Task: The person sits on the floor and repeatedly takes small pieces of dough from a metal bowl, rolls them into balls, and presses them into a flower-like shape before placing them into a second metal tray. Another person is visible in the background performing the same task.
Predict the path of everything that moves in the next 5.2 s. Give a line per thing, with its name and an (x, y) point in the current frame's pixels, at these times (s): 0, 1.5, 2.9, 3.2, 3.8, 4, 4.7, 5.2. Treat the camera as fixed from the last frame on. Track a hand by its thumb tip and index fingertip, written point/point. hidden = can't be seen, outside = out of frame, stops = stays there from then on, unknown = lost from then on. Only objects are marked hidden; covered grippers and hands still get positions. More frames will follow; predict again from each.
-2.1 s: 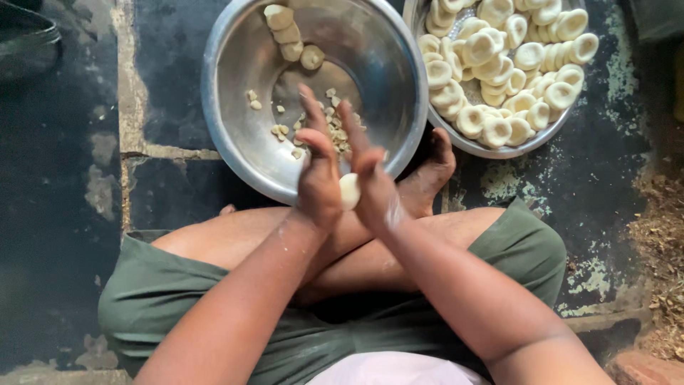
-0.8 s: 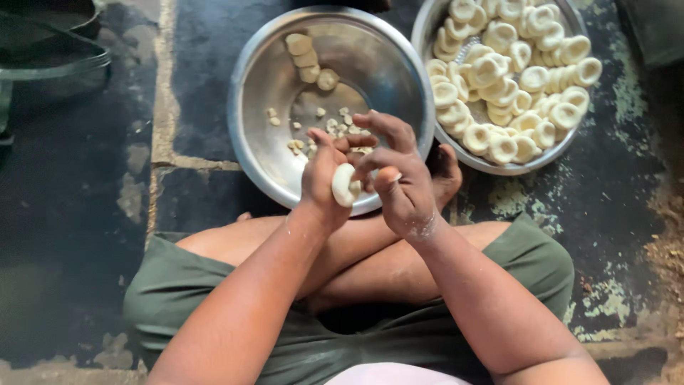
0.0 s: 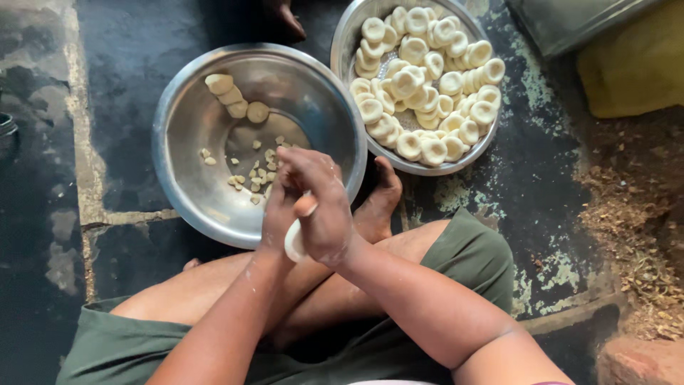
pale dough piece: (258, 111) (237, 121) (270, 158) (286, 156) (260, 205) (261, 208) (264, 217) (286, 211)
left hand: (281, 177)/(299, 168) (103, 119)/(140, 113) (269, 155)/(273, 151) (271, 155)/(279, 153) (218, 156)/(268, 120) (263, 173)/(278, 135) (278, 191)/(266, 128) (282, 198)/(264, 131)
right hand: (302, 194)/(286, 155) (266, 121)/(264, 109) (310, 174)/(309, 157) (302, 162)/(298, 141) (295, 186)/(281, 182) (276, 206)/(253, 140) (330, 178)/(308, 118) (343, 163)/(321, 120)

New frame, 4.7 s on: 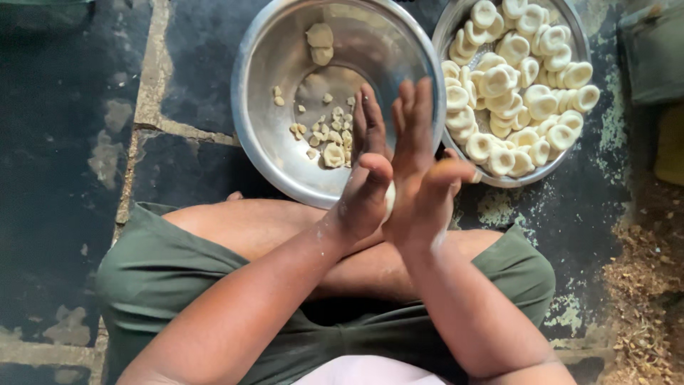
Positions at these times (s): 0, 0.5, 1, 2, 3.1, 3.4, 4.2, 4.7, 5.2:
pale dough piece: (389, 199) (393, 198) (370, 204) (371, 175) (339, 200) (340, 239) (406, 137) hidden hidden
pale dough piece: (322, 55) (322, 55) (322, 55) (322, 55) (322, 55) (322, 55) (322, 55) (322, 55) (343, 79)
left hand: (377, 169)/(365, 95) (381, 177)/(363, 97) (371, 166)/(346, 97) (351, 148)/(365, 159) (331, 153)/(364, 158) (334, 183)/(353, 164) (299, 98)/(302, 99) (165, 48)/(211, 43) (203, 38)/(237, 36)
right hand: (442, 172)/(419, 97) (434, 155)/(418, 102) (423, 142)/(372, 103) (454, 151)/(421, 96) (391, 191)/(376, 179) (371, 221)/(361, 153) (426, 149)/(422, 139) (351, 107)/(358, 98) (317, 75)/(332, 70)

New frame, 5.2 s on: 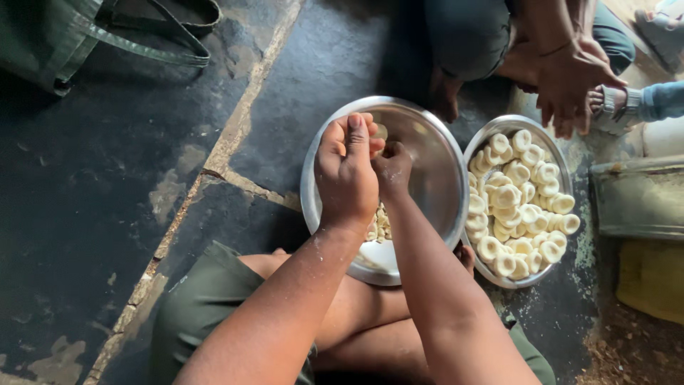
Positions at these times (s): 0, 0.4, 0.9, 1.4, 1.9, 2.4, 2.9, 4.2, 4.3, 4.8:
pale dough piece: (399, 166) (426, 185) (465, 248) (486, 258) (489, 253) (457, 261) (443, 257) (435, 267) stops
left hand: (354, 119)/(371, 122) (399, 146)/(387, 158) (445, 235)/(425, 254) (428, 229)/(420, 231) (419, 215)/(416, 209) (446, 230)/(429, 189) (445, 236)/(423, 182) (434, 227)/(411, 182) (437, 229)/(418, 187) (433, 210)/(425, 181)
right hand: (367, 151)/(378, 150) (422, 192)/(423, 172) (436, 258)/(443, 230) (468, 239)/(459, 248) (476, 242)/(471, 220) (463, 240)/(466, 193) (482, 240)/(441, 195) (485, 250)/(439, 193) (480, 249)/(438, 195) (499, 234)/(456, 184)

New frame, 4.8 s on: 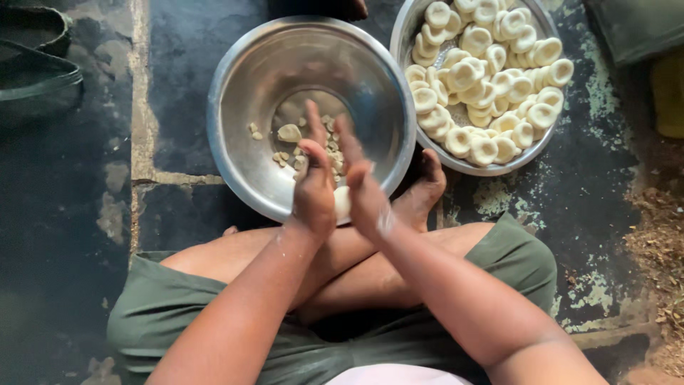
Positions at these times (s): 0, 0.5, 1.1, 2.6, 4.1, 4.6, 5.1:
pale dough piece: (342, 203) (327, 145) (305, 178) (519, 88) hidden hidden hidden
pale dough piece: (289, 133) (289, 133) hidden (291, 151) (371, 164) (335, 188) (342, 198)
left hand: (311, 146)/(319, 107) (296, 138)/(336, 134) (253, 134)/(302, 120) (294, 157)/(285, 139) (330, 151)/(330, 168) (302, 130)/(325, 105) (316, 163)/(310, 100)
right hand: (379, 149)/(351, 97) (340, 169)/(344, 134) (330, 201)/(312, 181) (421, 125)/(418, 121) (361, 166)/(357, 164) (334, 179)/(330, 125) (382, 144)/(347, 106)

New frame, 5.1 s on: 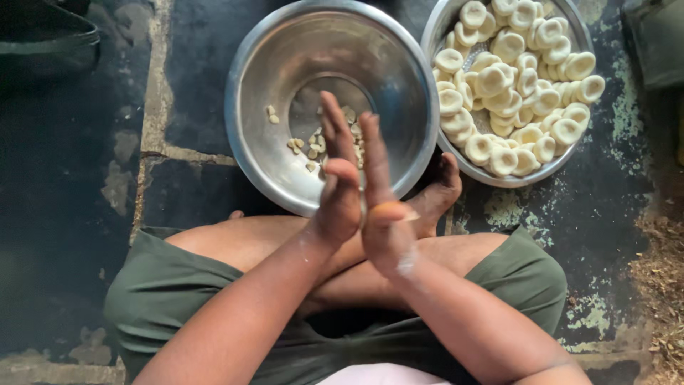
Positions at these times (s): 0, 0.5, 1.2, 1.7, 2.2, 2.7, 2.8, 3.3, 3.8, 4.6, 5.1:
pale dough piece: (362, 203) (373, 203) (369, 213) (374, 209) (364, 170) (341, 179) (331, 180) (354, 237) (355, 240) hidden hidden
bunch of dough scraps: (323, 147) (323, 147) (323, 147) (323, 147) (323, 147) (323, 147) (323, 147) (323, 147) (323, 147) (323, 147) (345, 160)
left hand: (342, 167)/(337, 97) (348, 171)/(339, 109) (343, 173)/(336, 112) (351, 169)/(342, 118) (336, 149)/(382, 159) (289, 136)/(325, 126) (278, 137)/(317, 127) (340, 166)/(379, 163) (343, 166)/(361, 160) (287, 138)/(275, 110) (326, 162)/(331, 127)
right hand: (411, 152)/(375, 107) (435, 158)/(393, 100) (454, 165)/(394, 103) (417, 166)/(378, 102) (405, 151)/(410, 108) (343, 197)/(340, 172) (333, 216)/(328, 188) (361, 210)/(354, 158) (385, 205)/(372, 151) (372, 143)/(370, 111) (360, 164)/(341, 127)

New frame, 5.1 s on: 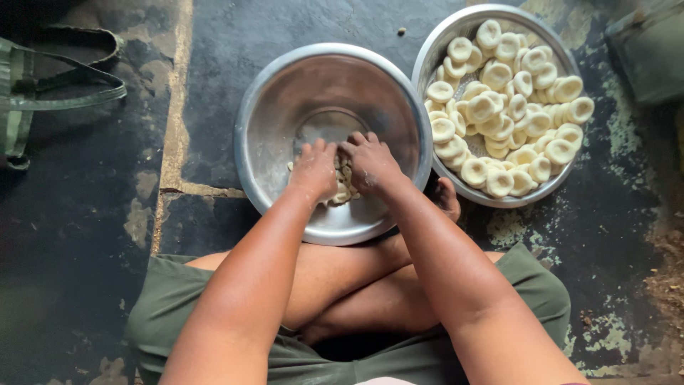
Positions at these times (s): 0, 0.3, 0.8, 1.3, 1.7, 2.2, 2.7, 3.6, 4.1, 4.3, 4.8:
bunch of dough scraps: (343, 178) (332, 188) (331, 183) (340, 154) (329, 139) (335, 199) (334, 180) (276, 137) (191, 117) (166, 102) (235, 118)
left hand: (327, 180)/(332, 148) (309, 186)/(313, 156) (327, 186)/(325, 167) (321, 157)/(328, 151) (314, 159)/(320, 138) (320, 204)/(320, 190) (317, 181)/(320, 174) (261, 132)/(264, 106) (253, 103)/(249, 86) (249, 91)/(248, 77) (275, 101)/(285, 92)
right hand: (359, 182)/(341, 148) (366, 194)/(344, 160) (331, 186)/(328, 175) (348, 164)/(341, 152) (345, 162)/(329, 137) (336, 202)/(331, 194) (333, 188)/(335, 180) (347, 176)/(342, 175) (335, 158)/(327, 154) (306, 125)/(298, 123) (337, 115)/(334, 110)

